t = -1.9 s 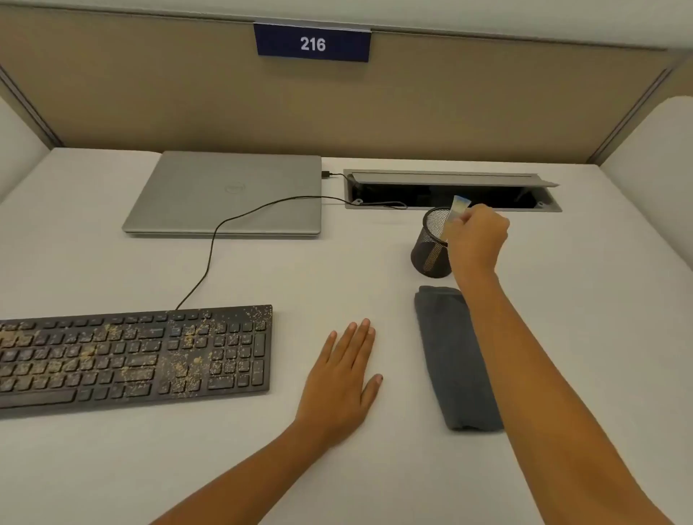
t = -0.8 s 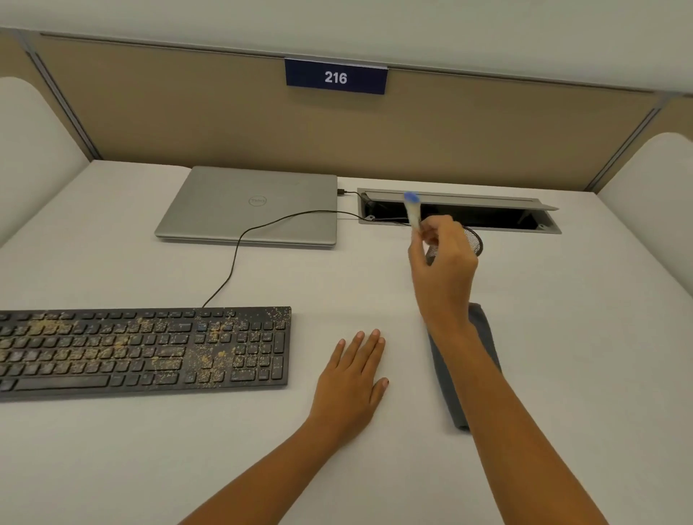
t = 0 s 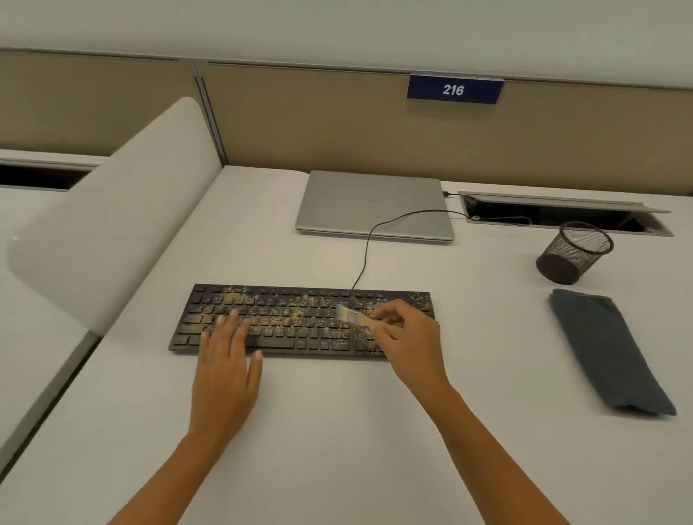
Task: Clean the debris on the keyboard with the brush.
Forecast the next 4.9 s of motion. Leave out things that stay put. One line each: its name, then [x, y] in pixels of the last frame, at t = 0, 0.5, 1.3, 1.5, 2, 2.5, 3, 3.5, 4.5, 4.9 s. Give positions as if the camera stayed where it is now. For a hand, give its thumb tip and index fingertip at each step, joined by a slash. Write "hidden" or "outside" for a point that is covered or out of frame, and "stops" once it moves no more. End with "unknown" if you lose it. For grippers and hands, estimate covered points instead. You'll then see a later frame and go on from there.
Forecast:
small wooden-handled brush: [368, 322] [279, 319] [221, 292] [205, 289] [157, 286] [154, 287] [173, 297] [172, 300] [151, 293] [145, 293]
left hand: [249, 351]/[237, 324] [151, 353]/[142, 326] [152, 356]/[145, 329] [130, 358]/[125, 330] [124, 358]/[120, 330] stops
right hand: [369, 323]/[370, 318] [284, 310]/[284, 317] [225, 277]/[229, 286] [208, 276]/[213, 283] [162, 276]/[166, 283] [159, 276]/[161, 284] [173, 285]/[178, 295] [179, 288]/[182, 298] [155, 282]/[163, 290] [146, 276]/[158, 285]

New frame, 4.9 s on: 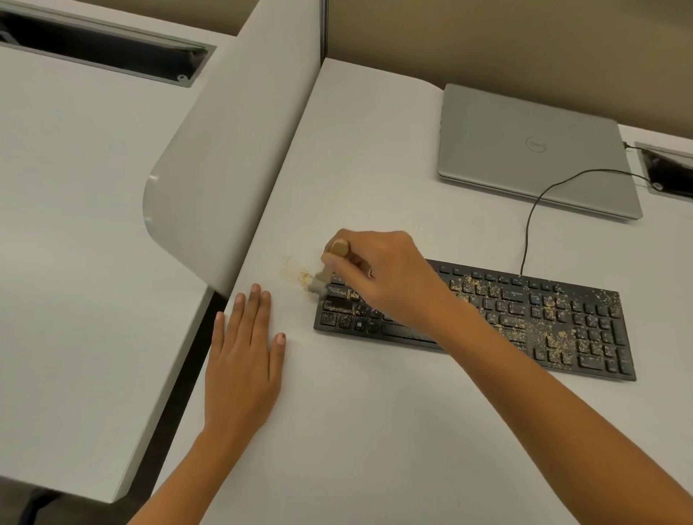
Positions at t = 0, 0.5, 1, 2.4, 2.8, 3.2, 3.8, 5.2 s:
small wooden-handled brush: [327, 272] [322, 299] [334, 279] [353, 319] [336, 305] [339, 304] [359, 318] [376, 307]
right hand: [330, 249]/[339, 259] [321, 278]/[333, 291] [338, 266]/[344, 279] [363, 307]/[357, 313] [349, 295]/[345, 298] [350, 293]/[350, 298] [372, 309]/[362, 321] [390, 297]/[374, 309]

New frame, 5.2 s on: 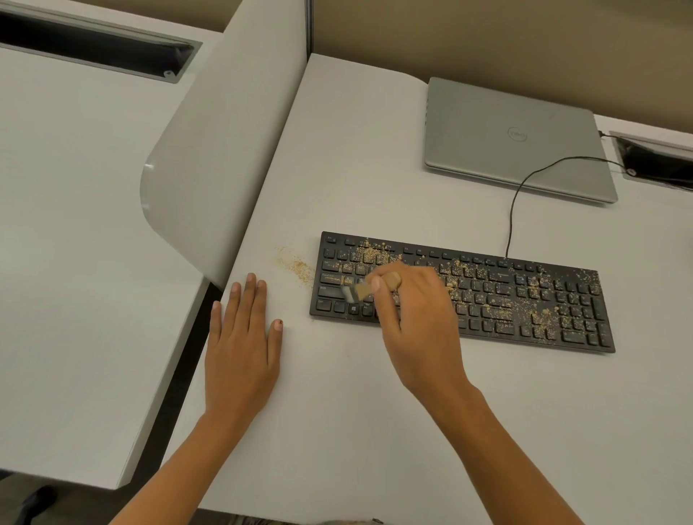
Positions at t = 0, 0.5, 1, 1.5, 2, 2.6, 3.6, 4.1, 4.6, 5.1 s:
small wooden-handled brush: [369, 287] [377, 305] [384, 302] [375, 298] [404, 304] [390, 319] [382, 314] [374, 312] [394, 308] [388, 304]
right hand: [382, 277]/[368, 290] [394, 286]/[378, 299] [399, 290]/[385, 303] [389, 285]/[378, 295] [419, 289]/[404, 306] [399, 305]/[390, 321] [390, 302]/[379, 311] [383, 311]/[372, 314] [397, 304]/[390, 309] [399, 301]/[386, 310]

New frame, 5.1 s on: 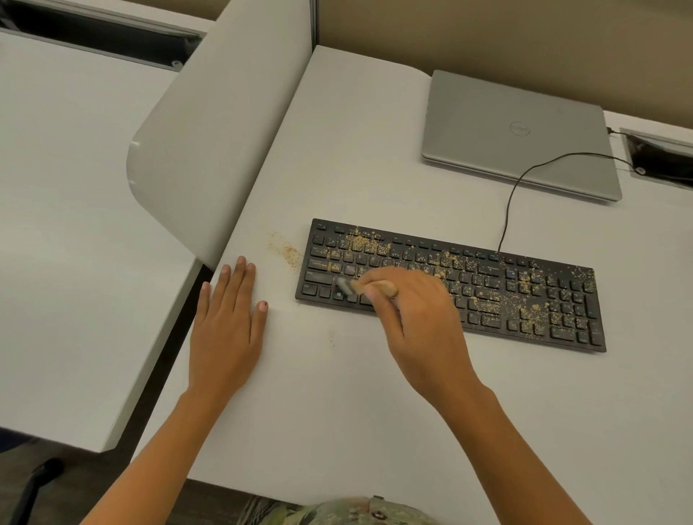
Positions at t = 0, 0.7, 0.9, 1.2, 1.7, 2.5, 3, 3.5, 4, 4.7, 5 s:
small wooden-handled brush: [365, 287] [381, 283] [387, 293] [385, 289] [398, 238] [349, 216] [361, 209] [352, 207] [327, 213] [338, 217] [340, 208]
right hand: [375, 284]/[364, 293] [393, 277]/[380, 288] [399, 280]/[385, 296] [395, 280]/[381, 291] [408, 233]/[399, 237] [353, 205]/[349, 218] [362, 196]/[356, 210] [358, 192]/[352, 204] [331, 200]/[327, 215] [343, 201]/[338, 217] [347, 196]/[341, 209]

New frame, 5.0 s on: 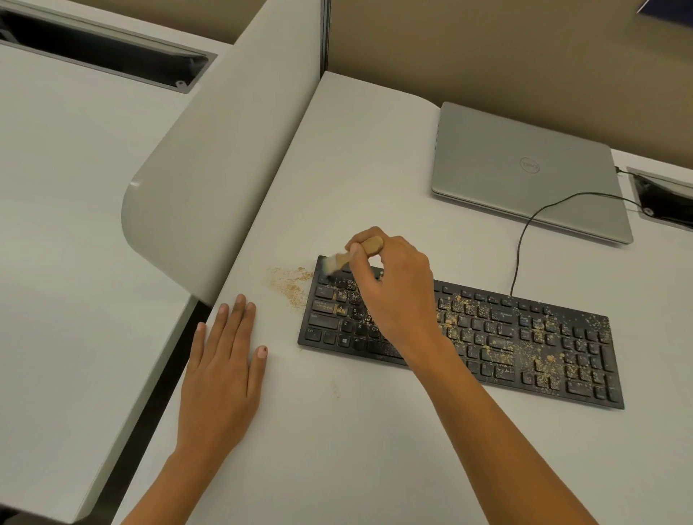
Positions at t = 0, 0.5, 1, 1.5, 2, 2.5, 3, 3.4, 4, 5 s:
small wooden-handled brush: [351, 254] [367, 243] [358, 252] [354, 250] [365, 251] [356, 261] [360, 287] [337, 274] [359, 271] [329, 289]
right hand: [358, 242]/[351, 255] [375, 233]/[367, 242] [361, 241]/[352, 253] [365, 239]/[352, 246] [369, 237]/[358, 246] [363, 246]/[351, 260] [368, 271]/[356, 289] [335, 264]/[331, 277] [363, 256]/[359, 275] [330, 285]/[323, 298]

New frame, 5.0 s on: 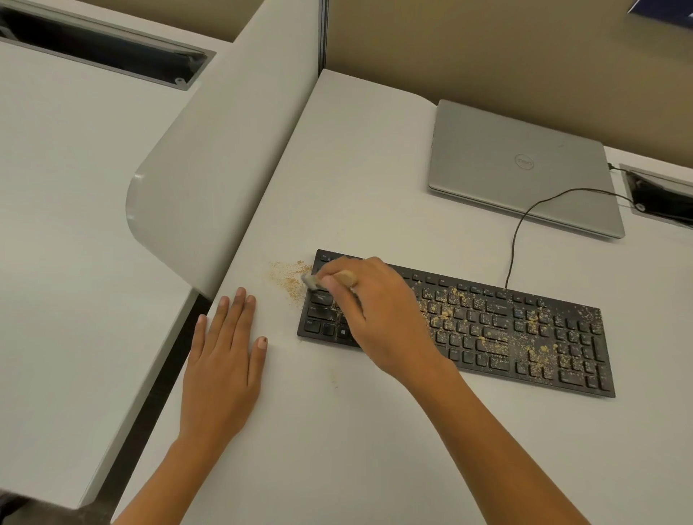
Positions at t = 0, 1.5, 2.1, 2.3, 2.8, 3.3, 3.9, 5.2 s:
small wooden-handled brush: [328, 280] [355, 282] [362, 301] [358, 309] [358, 314] [354, 324] [379, 328] [413, 307]
right hand: [329, 276]/[323, 290] [363, 270]/[354, 293] [369, 288]/[361, 318] [366, 294]/[360, 326] [367, 297]/[358, 323] [362, 304]/[357, 334] [388, 311]/[374, 334] [425, 291]/[411, 303]

